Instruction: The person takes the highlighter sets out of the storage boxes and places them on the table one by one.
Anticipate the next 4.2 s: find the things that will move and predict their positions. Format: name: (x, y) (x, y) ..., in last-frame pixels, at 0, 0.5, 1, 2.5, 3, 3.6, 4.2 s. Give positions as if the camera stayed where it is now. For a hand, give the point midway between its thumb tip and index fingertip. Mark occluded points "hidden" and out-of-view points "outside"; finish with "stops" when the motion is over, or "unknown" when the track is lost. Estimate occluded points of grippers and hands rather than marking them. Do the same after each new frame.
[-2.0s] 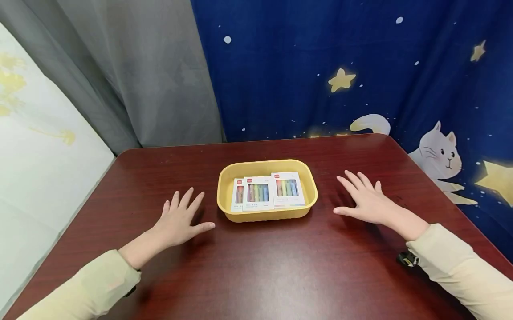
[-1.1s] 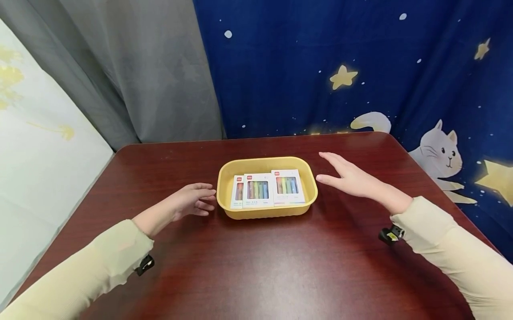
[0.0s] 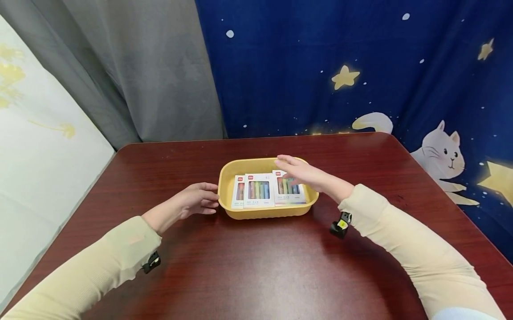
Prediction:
white box of pastel highlighters: (259, 191) (259, 191) (259, 190) (244, 190) stops
right hand: (272, 159) (264, 164) (264, 165) (250, 172) (251, 172) (250, 176) (247, 189)

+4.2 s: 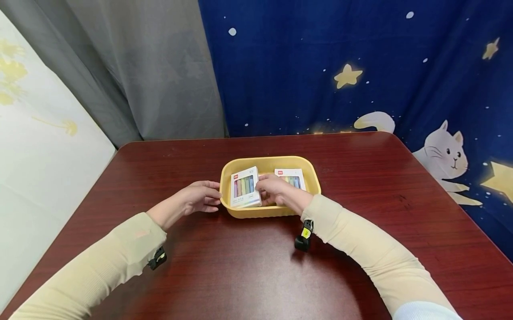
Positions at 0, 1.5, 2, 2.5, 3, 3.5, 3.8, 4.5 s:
white box of pastel highlighters: (245, 187) (249, 191) (246, 221) (240, 244) (236, 252) (231, 255) (230, 255) (225, 259)
right hand: (249, 189) (258, 191) (255, 223) (251, 246) (246, 254) (242, 255) (240, 256) (238, 259)

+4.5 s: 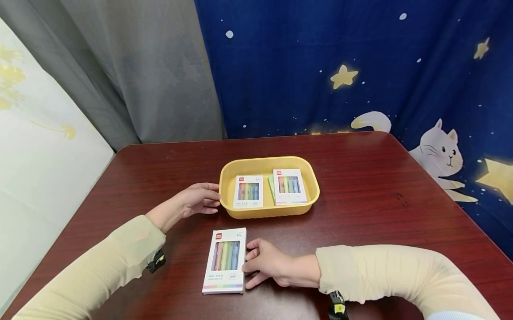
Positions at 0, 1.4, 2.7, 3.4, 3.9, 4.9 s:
right hand: (238, 260) (237, 253) (250, 167) (254, 172) (248, 176) (252, 173)

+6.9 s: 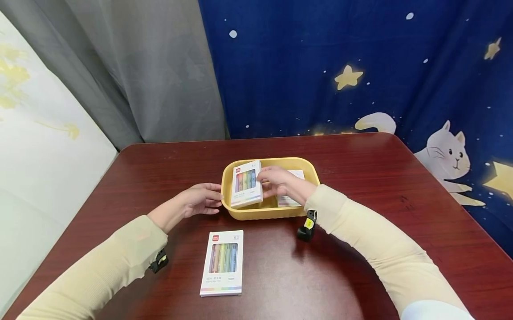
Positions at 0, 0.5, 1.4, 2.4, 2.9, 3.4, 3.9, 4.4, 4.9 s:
white box of pastel highlighters: (246, 182) (248, 182) (262, 210) (269, 251) (266, 257) (262, 257) stops
right hand: (250, 178) (254, 179) (271, 206) (278, 244) (275, 249) (272, 248) (272, 247) (272, 251) (274, 254)

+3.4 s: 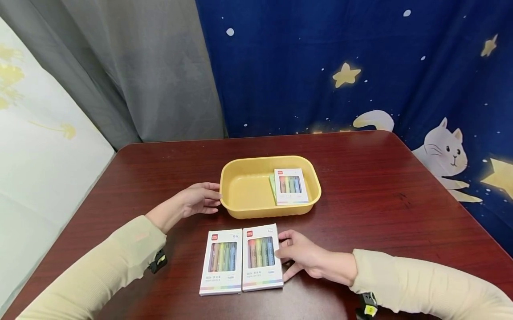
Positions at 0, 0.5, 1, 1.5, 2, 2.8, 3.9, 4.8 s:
white box of pastel highlighters: (290, 186) (290, 186) (290, 186) (290, 186) (290, 186) (290, 186) (286, 186) (267, 189)
right hand: (271, 247) (270, 246) (271, 249) (273, 252) (273, 249) (290, 180) (282, 171) (270, 170)

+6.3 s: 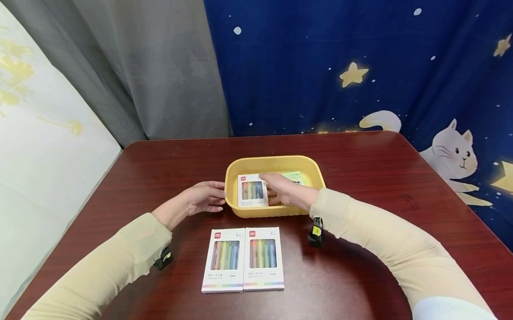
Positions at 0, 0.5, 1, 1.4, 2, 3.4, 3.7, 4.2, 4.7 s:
white box of pastel highlighters: (252, 190) (251, 189) (250, 187) (250, 186) (254, 180) (291, 182) (297, 187) (307, 197) (311, 210)
right hand: (256, 176) (254, 177) (253, 185) (253, 187) (260, 176) (299, 180) (305, 185) (314, 194) (318, 208)

